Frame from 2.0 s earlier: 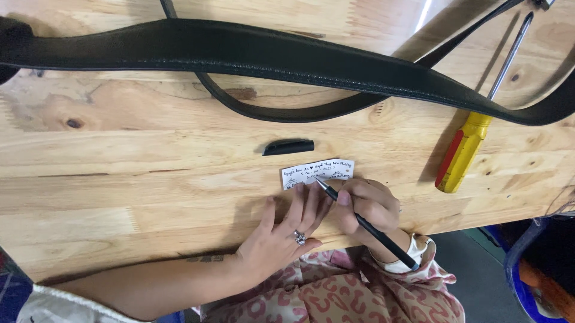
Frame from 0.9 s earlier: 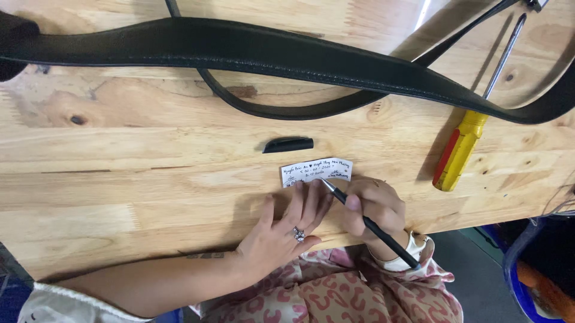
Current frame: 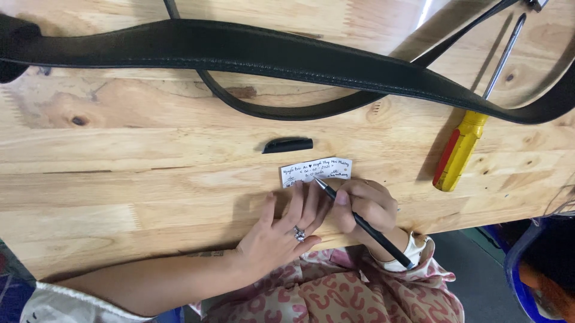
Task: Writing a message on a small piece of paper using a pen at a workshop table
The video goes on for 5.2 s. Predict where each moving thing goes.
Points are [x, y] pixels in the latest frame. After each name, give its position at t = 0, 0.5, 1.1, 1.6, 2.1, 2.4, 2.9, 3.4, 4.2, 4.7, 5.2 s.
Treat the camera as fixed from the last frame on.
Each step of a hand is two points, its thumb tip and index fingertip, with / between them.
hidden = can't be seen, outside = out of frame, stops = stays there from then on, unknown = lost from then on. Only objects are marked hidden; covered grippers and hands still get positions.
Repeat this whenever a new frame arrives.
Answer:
black pen: [363, 223] [414, 198] [397, 215] [399, 213] [387, 212] [368, 234] [388, 220] [385, 221] [402, 219] [418, 190] [430, 202]
left hand: [324, 239]/[323, 194] [324, 241]/[330, 195] [325, 239]/[330, 195] [324, 240]/[330, 196] [325, 239]/[328, 197] [325, 241]/[324, 197] [323, 243]/[330, 200] stops
right hand: [339, 189]/[353, 208] [407, 171]/[410, 186] [392, 187]/[392, 200] [388, 188]/[395, 198] [357, 193]/[371, 192] [335, 212]/[346, 211] [356, 197]/[367, 196] [353, 198]/[363, 195] [365, 190]/[377, 192] [393, 176]/[408, 171] [408, 186]/[403, 190]

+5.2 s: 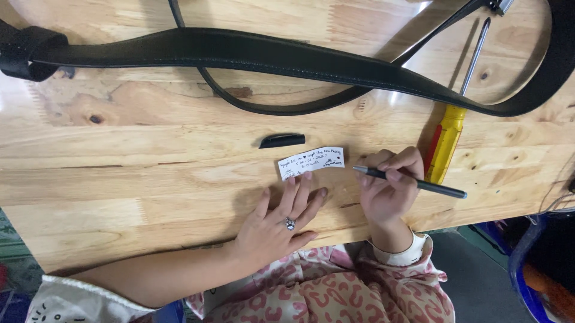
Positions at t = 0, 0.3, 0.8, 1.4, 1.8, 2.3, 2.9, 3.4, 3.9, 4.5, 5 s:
black pen: [410, 181] [379, 208] [385, 190] [368, 218] [371, 200] [357, 211] [364, 211] [357, 211] [359, 210] [357, 210] [348, 206]
left hand: [318, 235]/[325, 190] [315, 234]/[324, 189] [321, 233]/[326, 192] [320, 234]/[322, 188] [318, 229]/[322, 191] [318, 228]/[319, 185] [317, 228]/[318, 185] [320, 228]/[305, 181] [320, 227]/[307, 180] [318, 229]/[318, 180] [320, 228]/[317, 181]
right hand: [390, 168]/[385, 172] [365, 194]/[370, 188] [362, 175]/[372, 172] [345, 195]/[353, 196] [344, 179]/[353, 184] [328, 186]/[336, 189] [338, 188]/[343, 193] [334, 185]/[341, 191] [332, 185]/[343, 190] [334, 186]/[341, 189] [321, 183]/[330, 185]

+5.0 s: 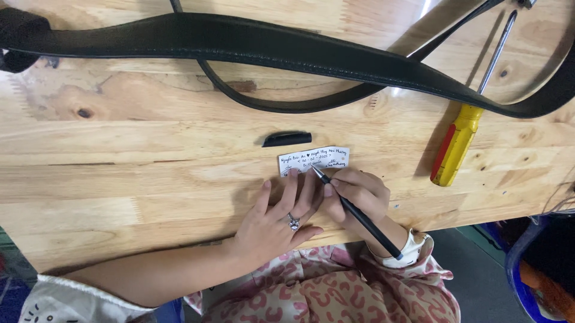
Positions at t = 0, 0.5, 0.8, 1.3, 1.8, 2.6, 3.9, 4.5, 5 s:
black pen: [357, 212] [356, 211] [357, 212] [372, 211] [356, 211] stops
right hand: [329, 186]/[337, 188] [329, 184]/[338, 187] [329, 185]/[338, 189] [347, 183]/[354, 187] [330, 183]/[337, 187] stops

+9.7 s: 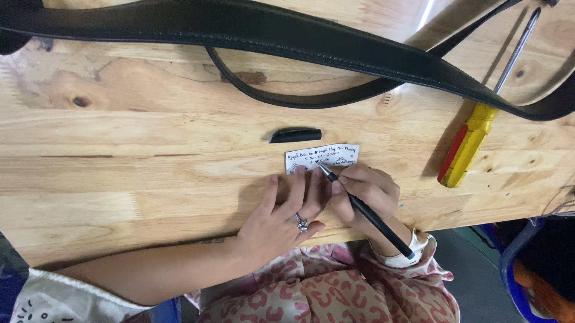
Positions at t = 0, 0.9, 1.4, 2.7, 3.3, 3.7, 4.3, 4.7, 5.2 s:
small white paper with handwriting: [323, 158] [322, 158] [322, 158] [323, 158] [323, 159] [325, 158] [337, 147] stops
black pen: [366, 210] [364, 210] [364, 210] [367, 211] [370, 210] [436, 195] [445, 177] [439, 171] [425, 168]
left hand: [326, 223]/[326, 178] [327, 223]/[325, 178] [327, 223]/[327, 179] [326, 222]/[326, 178] [326, 221]/[329, 178] [327, 224]/[336, 182] [327, 200]/[348, 179] [330, 202]/[329, 164] [297, 119]/[303, 104]
right hand: [338, 183]/[348, 188] [336, 182]/[347, 187] [336, 182]/[345, 186] [339, 184]/[349, 189] [345, 181]/[352, 186] [420, 178]/[431, 194] [439, 155]/[438, 160] [419, 155]/[429, 155] [420, 157]/[418, 152]

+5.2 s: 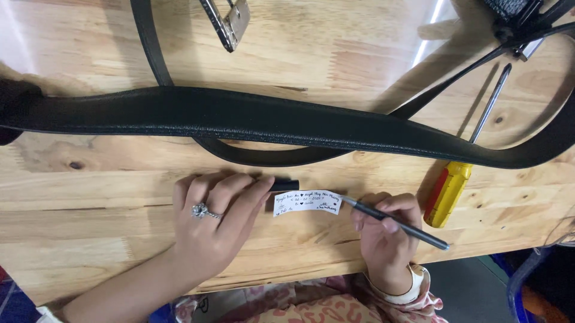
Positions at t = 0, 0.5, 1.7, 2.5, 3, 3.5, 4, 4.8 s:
small white paper with handwriting: [307, 202] [307, 202] [305, 213] outside outside outside outside outside
black pen: [395, 223] [377, 231] [535, 248] [536, 191] stops
black pen cap: [280, 185] [289, 205] [498, 246] [556, 167] stops
left hand: [264, 185]/[267, 175] [274, 205]/[280, 198] [294, 249]/[272, 207] unknown
right hand: [386, 217]/[385, 211] [364, 230]/[362, 220] outside/[561, 253] outside outside outside outside outside

